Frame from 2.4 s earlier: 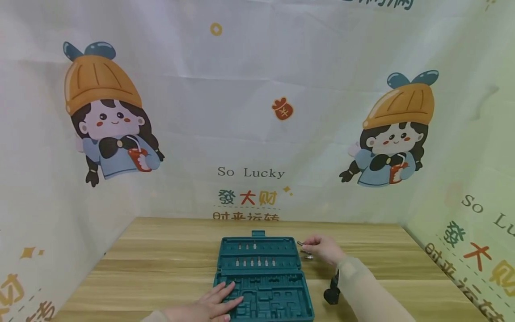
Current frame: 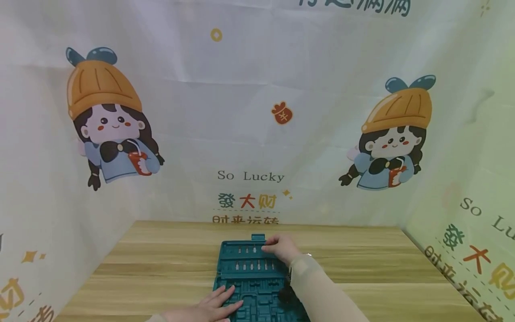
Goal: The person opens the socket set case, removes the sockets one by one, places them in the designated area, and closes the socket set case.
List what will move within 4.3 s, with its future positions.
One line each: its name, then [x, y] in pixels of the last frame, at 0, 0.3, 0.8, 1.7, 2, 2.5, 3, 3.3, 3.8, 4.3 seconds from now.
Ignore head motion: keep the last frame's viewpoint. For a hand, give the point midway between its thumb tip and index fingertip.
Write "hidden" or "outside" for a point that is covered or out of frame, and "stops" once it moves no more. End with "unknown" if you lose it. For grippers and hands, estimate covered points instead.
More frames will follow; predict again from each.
small chrome bit socket: [254, 250] [254, 250] [253, 251] [254, 251] [254, 250] [254, 248] [257, 242] [264, 240] [286, 243] [306, 256]
right hand: [257, 241] [250, 241] [249, 243] [249, 243] [249, 242] [249, 240] [250, 236] [257, 236] [280, 239] [299, 251]

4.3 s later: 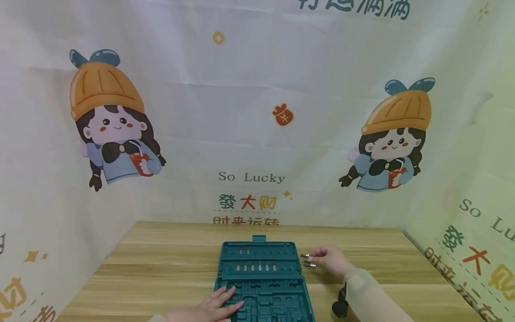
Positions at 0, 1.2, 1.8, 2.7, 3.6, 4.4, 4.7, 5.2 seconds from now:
small chrome bit socket: [307, 257] [312, 268] stops
small chrome bit socket: [248, 251] [248, 251] [248, 251] [247, 253] [248, 252] [254, 241] [269, 240] [296, 245]
right hand: [300, 252] [300, 255] [257, 242] [243, 245] [243, 242] [248, 236] [262, 236] [287, 243]

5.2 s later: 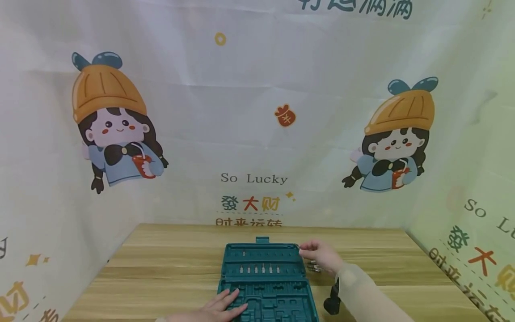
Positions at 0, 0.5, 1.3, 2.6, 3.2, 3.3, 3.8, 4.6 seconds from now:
small chrome bit socket: [299, 247] [317, 267] [315, 274] hidden [317, 277] stops
right hand: [290, 244] [306, 259] [308, 267] [252, 237] [240, 241] stops

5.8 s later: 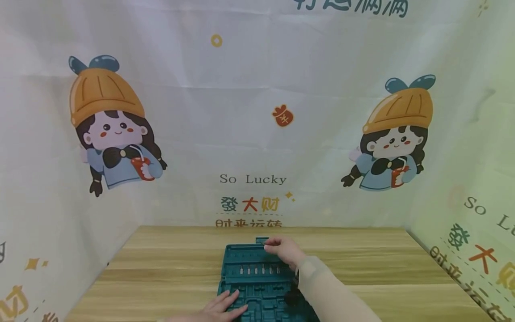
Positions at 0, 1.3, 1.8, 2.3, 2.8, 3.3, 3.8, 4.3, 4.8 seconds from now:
teal plastic socket set case: [265, 283] [265, 283] [265, 283] [265, 282] [262, 272] stops
small chrome bit socket: [265, 244] [314, 267] [319, 274] stops
small chrome bit socket: [278, 270] [278, 270] [278, 270] [278, 270] [278, 270] [278, 270] [278, 270] [277, 260] [278, 260]
left hand: [240, 309] [237, 303] [237, 302] [238, 302] [238, 294] stops
right hand: [258, 239] [305, 261] [311, 271] [310, 271] [310, 271] [288, 247] [268, 247] [267, 251] [267, 252]

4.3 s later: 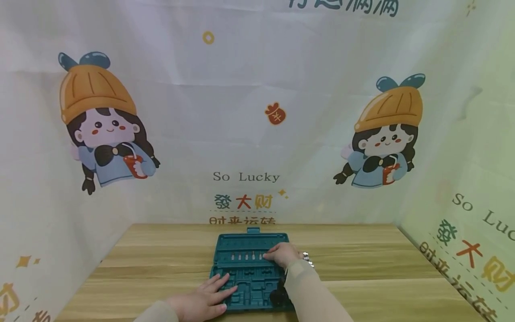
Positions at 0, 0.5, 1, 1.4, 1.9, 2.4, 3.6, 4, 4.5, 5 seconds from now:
small chrome bit socket: [266, 256] [267, 256] [269, 254] [268, 252] [268, 249] [278, 246] [314, 276] stops
right hand: [260, 248] [260, 249] [261, 247] [261, 249] [260, 244] [270, 241] [304, 269] [304, 271] [299, 264] [270, 246]

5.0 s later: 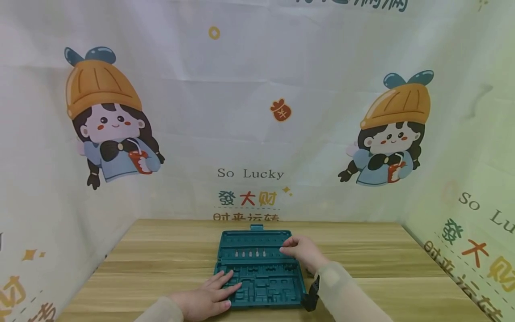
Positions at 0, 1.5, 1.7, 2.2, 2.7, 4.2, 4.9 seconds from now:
small chrome bit socket: [264, 253] [263, 253] [262, 253] [263, 253] [263, 254] [270, 243] [298, 250]
right hand: [274, 243] [257, 246] [256, 246] [256, 247] [257, 246] [263, 239] [291, 245]

